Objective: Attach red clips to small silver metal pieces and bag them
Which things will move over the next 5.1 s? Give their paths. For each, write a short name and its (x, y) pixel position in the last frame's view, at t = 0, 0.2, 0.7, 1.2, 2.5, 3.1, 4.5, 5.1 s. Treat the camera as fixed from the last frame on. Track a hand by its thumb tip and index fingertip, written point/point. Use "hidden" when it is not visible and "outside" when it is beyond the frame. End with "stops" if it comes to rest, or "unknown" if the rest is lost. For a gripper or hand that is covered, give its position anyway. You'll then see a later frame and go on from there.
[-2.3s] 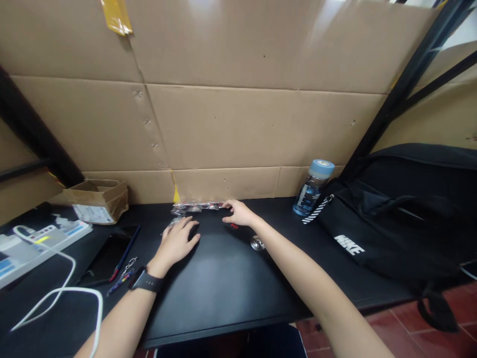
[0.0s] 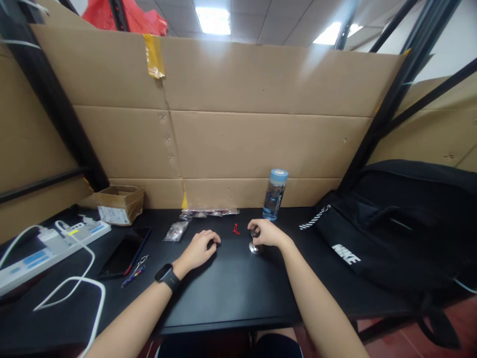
round silver metal piece: (255, 233) (257, 228) (258, 224) (243, 229) (233, 230) (233, 231) (234, 234) (235, 238)
small red clip: (236, 227) (236, 227) (241, 216) (235, 230) (228, 232) (227, 233) (231, 234) (232, 232)
left hand: (215, 244)/(219, 244) (229, 233)/(228, 232) (241, 220)/(239, 223) (234, 232)/(236, 232) (235, 235)/(233, 234) (236, 235)/(229, 235) (235, 237)/(232, 237) (234, 247)/(236, 245)
right hand: (255, 243)/(249, 232) (256, 238)/(249, 226) (254, 232)/(249, 219) (241, 238)/(238, 223) (236, 239)/(232, 227) (235, 240)/(231, 229) (232, 240)/(232, 232) (232, 246)/(235, 241)

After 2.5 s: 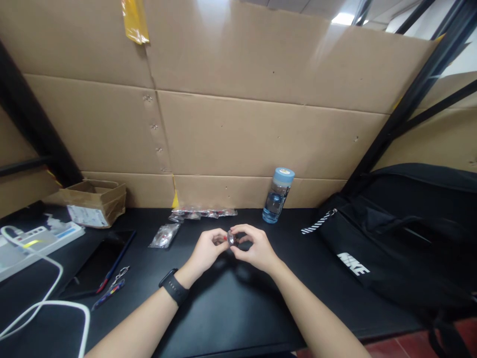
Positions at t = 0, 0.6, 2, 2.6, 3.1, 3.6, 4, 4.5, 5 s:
left hand: (234, 243)/(231, 240) (235, 244)/(226, 242) (234, 245)/(230, 244) (232, 255)/(234, 253) (234, 240)/(232, 236) (233, 238)/(229, 235) (231, 237)/(230, 235) (234, 240)/(234, 239) (234, 240)/(236, 239)
right hand: (235, 249)/(231, 235) (235, 250)/(230, 238) (231, 250)/(230, 240) (231, 256)/(234, 249) (229, 246)/(225, 233) (230, 247)/(231, 229) (231, 249)/(230, 235) (230, 258)/(231, 232) (226, 256)/(230, 230)

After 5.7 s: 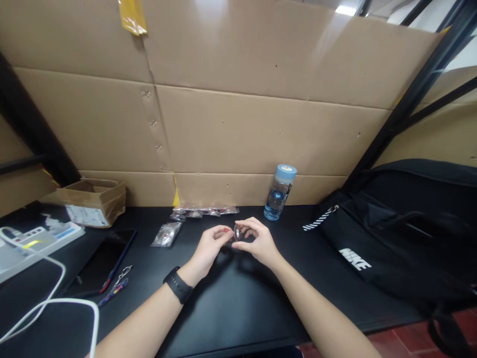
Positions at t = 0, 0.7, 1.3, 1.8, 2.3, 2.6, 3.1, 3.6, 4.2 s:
left hand: (234, 232)/(234, 233) (238, 236)/(239, 234) (241, 239)/(241, 236) (239, 237)/(240, 235) stops
right hand: (233, 247)/(235, 224) (232, 250)/(234, 226) (231, 253)/(233, 227) (230, 252)/(233, 228) (238, 242)/(237, 236) stops

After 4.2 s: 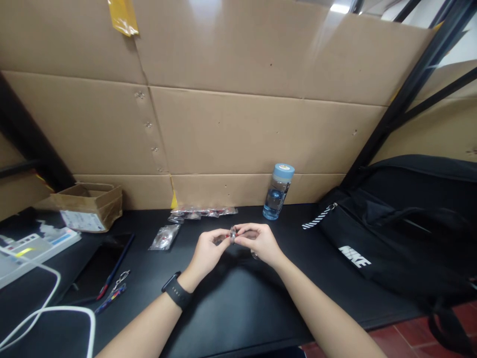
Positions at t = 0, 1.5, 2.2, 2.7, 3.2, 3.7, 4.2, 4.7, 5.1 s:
round silver metal piece: (233, 236) (236, 236) (238, 244) (225, 250) hidden hidden hidden hidden hidden
round silver metal piece: (254, 255) (254, 255) (254, 255) (257, 253) (256, 253) (250, 239) (238, 236) (235, 238) (234, 236)
left hand: (235, 238)/(235, 236) (231, 235)/(234, 234) (240, 247)/(241, 250) (224, 244)/(226, 246) (234, 239)/(238, 236) (241, 238)/(240, 238) (239, 236)/(239, 231) (241, 240)/(240, 237) (239, 238)/(238, 232)
right hand: (236, 242)/(238, 236) (243, 242)/(243, 242) (239, 245)/(238, 247) (264, 260)/(259, 246) (261, 263)/(252, 247) (250, 245)/(247, 233) (240, 246)/(240, 230) (236, 246)/(236, 229) (236, 243)/(235, 228)

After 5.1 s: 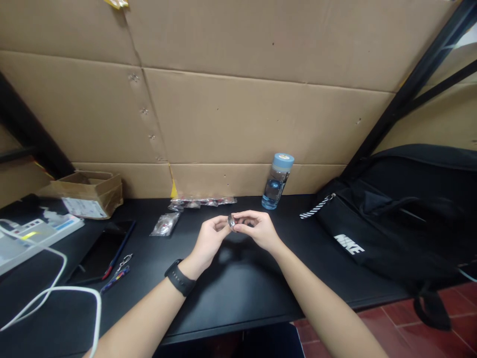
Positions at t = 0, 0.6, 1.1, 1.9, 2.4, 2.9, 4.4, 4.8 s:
small red clip: (229, 223) (229, 223) hidden hidden hidden (227, 224) (234, 220) (240, 226)
left hand: (237, 225)/(236, 220) (236, 225)/(234, 222) (235, 226)/(233, 221) (231, 223)/(236, 219) (235, 223)/(235, 218) (233, 222)/(233, 221) (232, 222)/(234, 218) (219, 233)/(221, 230)
right hand: (234, 230)/(233, 216) (235, 228)/(233, 215) (232, 232)/(231, 218) (233, 229)/(233, 217) (233, 224)/(233, 215) (232, 227)/(231, 217) (238, 219)/(237, 222) (239, 223)/(239, 227)

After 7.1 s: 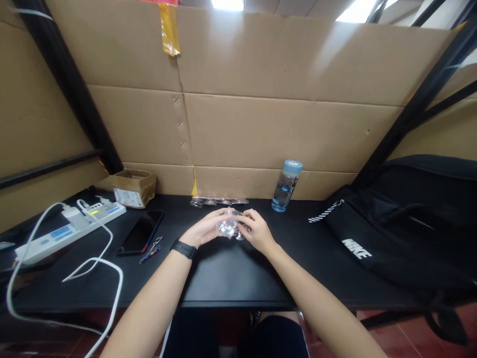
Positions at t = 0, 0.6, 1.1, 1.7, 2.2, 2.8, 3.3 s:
round silver metal piece: (238, 237) (238, 237) (238, 237) (238, 237) (235, 238) (240, 237) (238, 220)
round silver metal piece: hidden (247, 230) (247, 229) (248, 228) (250, 233) (252, 240) (246, 220)
small clear plastic bag: (230, 224) (247, 208) (243, 223) (223, 216) (228, 217) (229, 211) (229, 211)
small plastic bag with parts: hidden (214, 208) (187, 215) stops
left hand: (232, 217)/(236, 210) (210, 212)/(218, 206) (219, 218)/(223, 205) (218, 225)/(217, 214) (226, 226)/(231, 221) (243, 236)/(245, 239) (241, 220)/(241, 220)
right hand: (239, 225)/(234, 219) (259, 208)/(259, 211) (250, 218)/(248, 217) (245, 231)/(240, 226) (239, 237)/(234, 235) (254, 239)/(252, 241) (249, 224)/(248, 219)

